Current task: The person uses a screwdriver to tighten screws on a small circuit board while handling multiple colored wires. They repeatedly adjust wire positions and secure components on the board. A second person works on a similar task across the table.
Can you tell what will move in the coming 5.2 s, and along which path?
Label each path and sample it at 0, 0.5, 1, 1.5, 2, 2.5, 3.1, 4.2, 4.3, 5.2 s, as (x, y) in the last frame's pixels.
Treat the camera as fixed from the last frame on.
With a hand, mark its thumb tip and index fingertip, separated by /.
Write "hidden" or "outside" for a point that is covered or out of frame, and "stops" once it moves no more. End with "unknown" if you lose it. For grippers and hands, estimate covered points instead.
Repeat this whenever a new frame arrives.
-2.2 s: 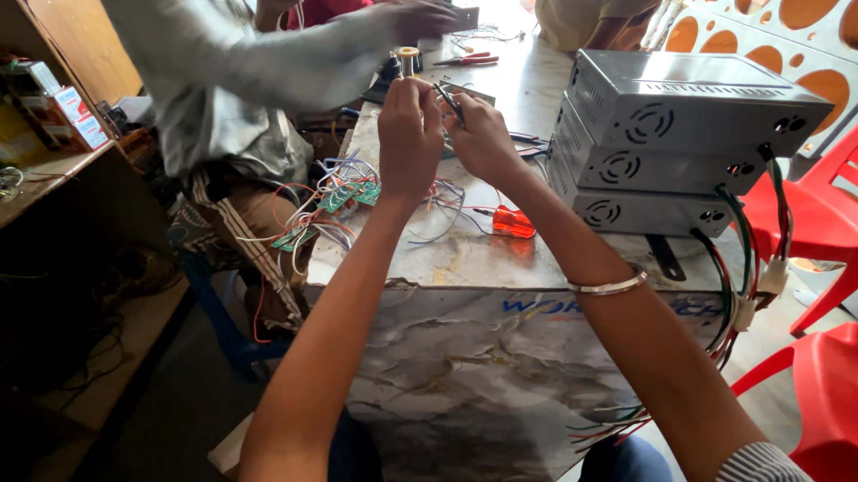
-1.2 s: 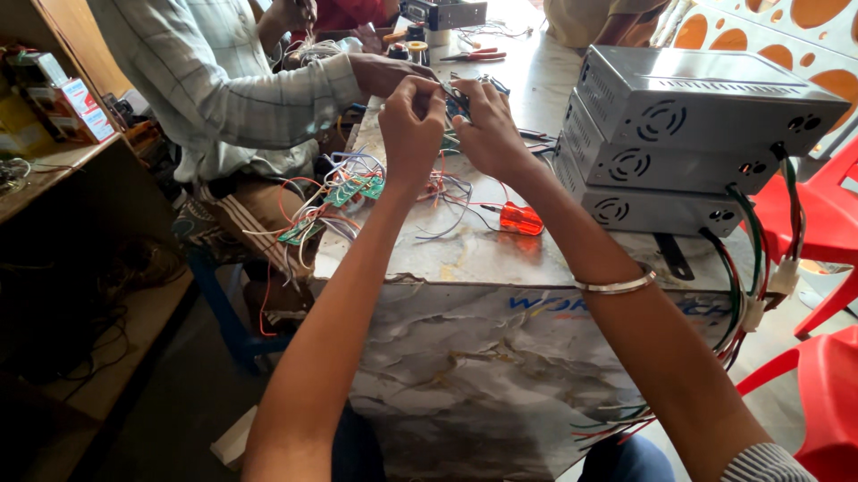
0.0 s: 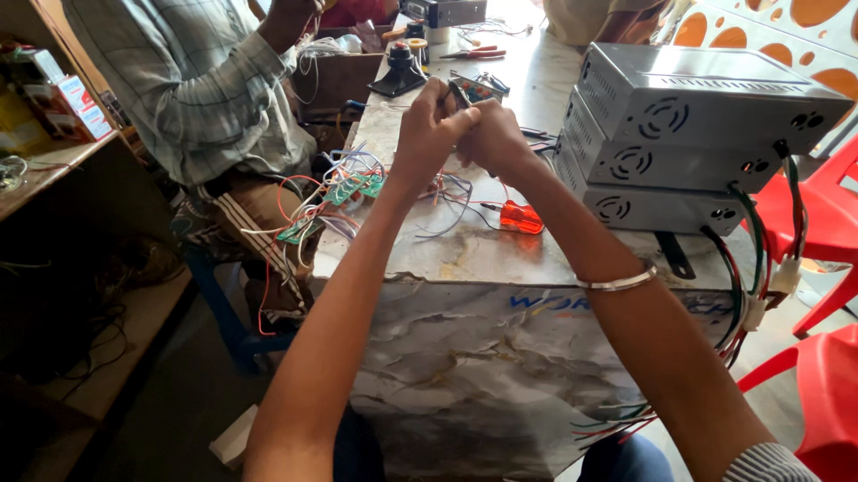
dark-handled wire cutter: (461, 98) (464, 109) (463, 101) (494, 126) (503, 116) (506, 85) (499, 123) (456, 98) (459, 98) (478, 95)
circuit board with blue parts and white wires: (480, 91) (470, 93) (460, 96) (451, 98) (447, 116) (460, 108) (456, 112) (436, 129) (440, 126) (457, 117)
left hand: (470, 109)/(450, 114) (470, 113)/(438, 120) (466, 111)/(460, 117) (456, 92)/(438, 106) (391, 76)/(398, 90) (473, 122)/(461, 136) (460, 146)/(454, 148) (423, 102)/(434, 103) (425, 102)/(436, 106) (458, 122)/(458, 122)
right hand: (454, 129)/(456, 140) (450, 127)/(444, 130) (455, 127)/(447, 126) (478, 106)/(466, 108) (485, 99)/(483, 104) (495, 86)/(486, 86) (485, 105)/(493, 130) (434, 134)/(437, 98) (436, 132)/(441, 97) (465, 122)/(479, 85)

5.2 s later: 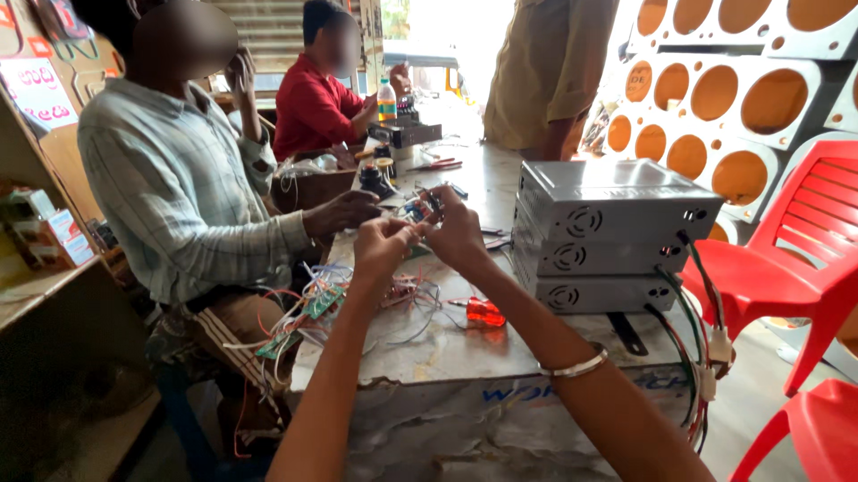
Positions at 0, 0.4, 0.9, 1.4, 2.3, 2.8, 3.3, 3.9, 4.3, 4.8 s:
dark-handled wire cutter: (429, 206) (449, 199) (437, 205) (451, 187) (410, 215) (415, 211) (424, 205) stops
circuit board with blue parts and white wires: (413, 225) (414, 225) (406, 228) (419, 222) (391, 232) (394, 233) (402, 232) (409, 232) stops
left hand: (414, 230)/(414, 229) (380, 216)/(375, 211) (363, 218)/(368, 209) (426, 233)/(412, 233) (369, 192)/(382, 192) (375, 195)/(379, 193) (389, 202)/(390, 202) (403, 208)/(397, 210) (403, 215)/(402, 220) (406, 208)/(405, 215)
right hand: (421, 229)/(429, 198) (435, 207)/(437, 203) (421, 229)/(426, 203) (429, 204)/(436, 182) (410, 222)/(394, 211) (401, 217)/(403, 202) (407, 203)/(410, 198) (401, 207)/(406, 197) (406, 207)/(408, 198) (410, 205)/(410, 194)

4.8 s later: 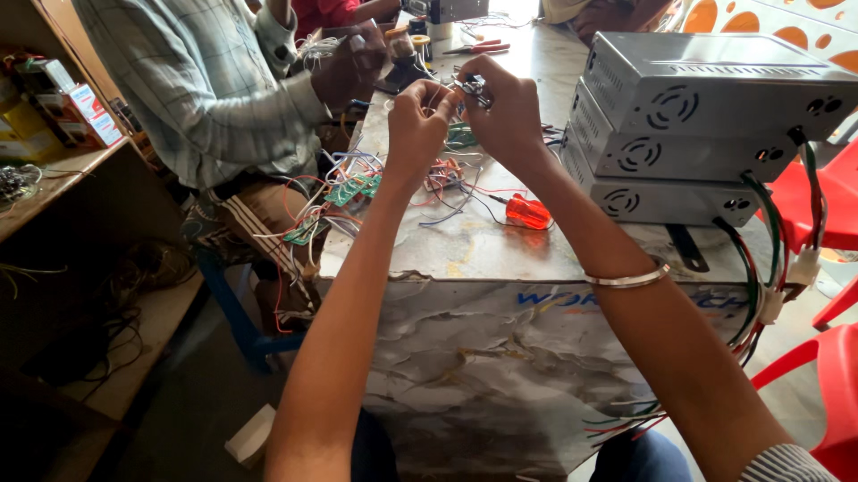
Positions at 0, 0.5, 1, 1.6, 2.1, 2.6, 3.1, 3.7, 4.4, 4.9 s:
right hand: (461, 89)/(462, 74) (462, 92)/(463, 76) (461, 100)/(459, 83) (459, 104)/(458, 90) (459, 107)/(457, 93) (460, 110)/(457, 91) (461, 87)/(461, 84) (468, 108)/(476, 98) (469, 112)/(480, 98) (469, 97)/(477, 67)

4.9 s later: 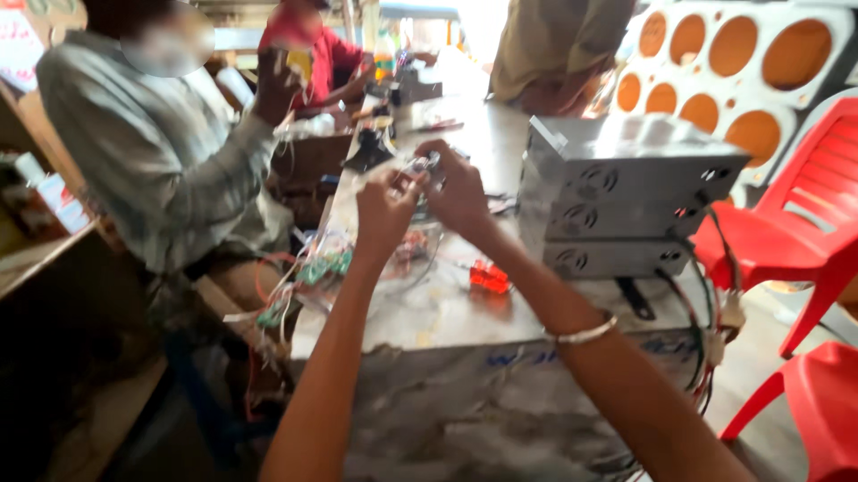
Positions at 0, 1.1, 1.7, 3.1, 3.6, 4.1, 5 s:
dark-handled wire cutter: (429, 169) (415, 184) (420, 179) (454, 152) (470, 157) (468, 168) (447, 141)
circuit board with blue parts and white wires: hidden hidden (405, 190) (421, 175) (413, 184) (413, 184) (400, 186)
loose grey wire: (412, 277) (412, 277) (412, 277) (412, 277) (432, 263) (326, 167) hidden
left hand: (418, 179)/(408, 183) (409, 197)/(407, 183) (389, 175)/(383, 180) (438, 193)/(415, 191) (448, 238)/(456, 234) (348, 146)/(363, 147) (426, 181)/(423, 195)
right hand: (419, 173)/(424, 147) (417, 188)/(409, 164) (418, 193)/(413, 167) (445, 161)/(452, 152) (462, 162)/(471, 155) (462, 179)/(465, 174) (420, 167)/(435, 138)

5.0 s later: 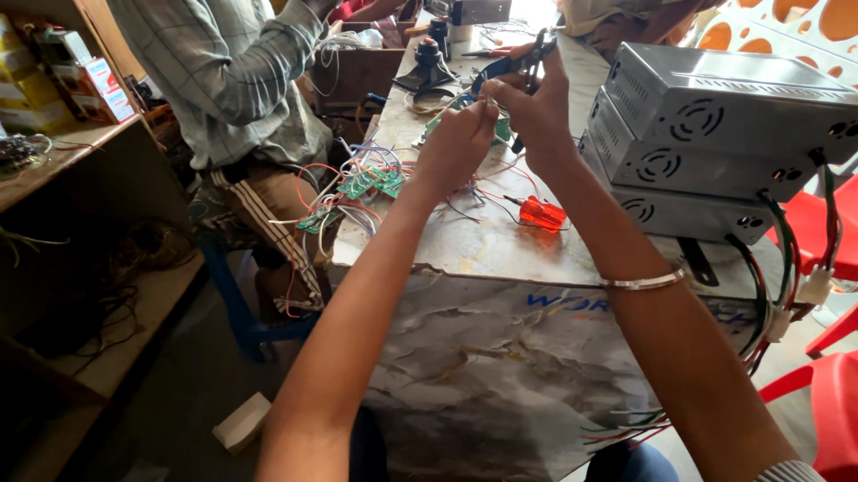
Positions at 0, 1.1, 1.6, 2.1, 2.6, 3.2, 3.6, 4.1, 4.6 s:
dark-handled wire cutter: (526, 64) (504, 74) (522, 70) (518, 73) (530, 70) (544, 68) (546, 66) (525, 78) (493, 94)
small green circuit boards with colored wires: (357, 187) (357, 187) (378, 189) (465, 178) (454, 191) stops
circuit board with blue parts and white wires: (463, 112) (460, 128) (472, 122) (475, 122) (497, 132) (497, 126) (447, 123) (489, 119) (477, 126)
left hand: (494, 110)/(486, 127) (375, 37)/(365, 38) (368, 200)/(331, 199) (495, 194)/(434, 179) (509, 82)/(506, 80) (487, 93)/(489, 92) (499, 81)/(496, 79) (465, 83)/(465, 80) (462, 92)/(454, 73)
right hand: (490, 92)/(513, 59) (482, 98)/(502, 64) (499, 96)/(523, 64) (495, 95)/(522, 64) (505, 81)/(530, 57) (515, 91)/(539, 61) (518, 89)/(539, 59) (509, 85)/(506, 73) (482, 96)/(479, 90)

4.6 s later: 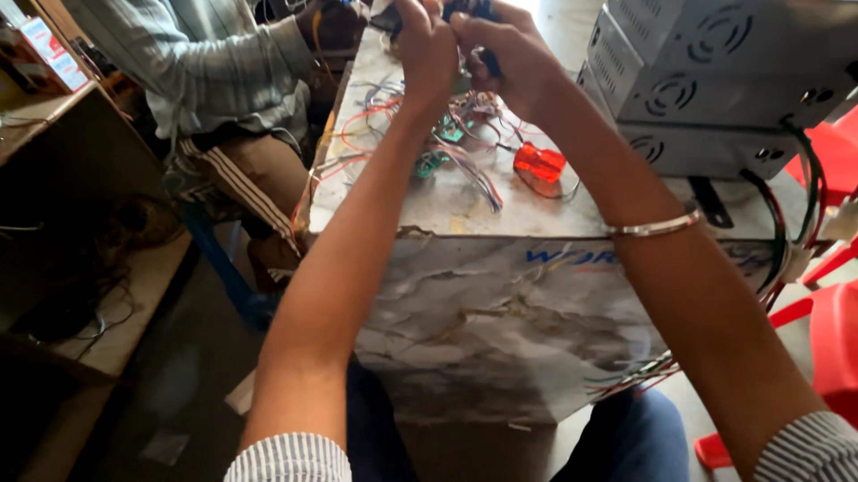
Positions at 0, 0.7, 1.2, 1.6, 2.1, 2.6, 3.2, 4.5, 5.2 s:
left hand: (442, 24)/(431, 2) (437, 23)/(454, 29) (440, 9)/(451, 18) (436, 11)/(453, 29) (438, 6)/(446, 20) (420, 9)/(424, 16) (414, 16)/(415, 5) (430, 8)/(429, 22) (437, 11)/(438, 25)
right hand: (462, 24)/(459, 17) (498, 29)/(495, 27) (493, 49)/(481, 16) (495, 47)/(490, 22) (490, 52)/(475, 18) (495, 49)/(474, 1) (509, 49)/(489, 5) (495, 47)/(483, 20) (489, 45)/(491, 42)

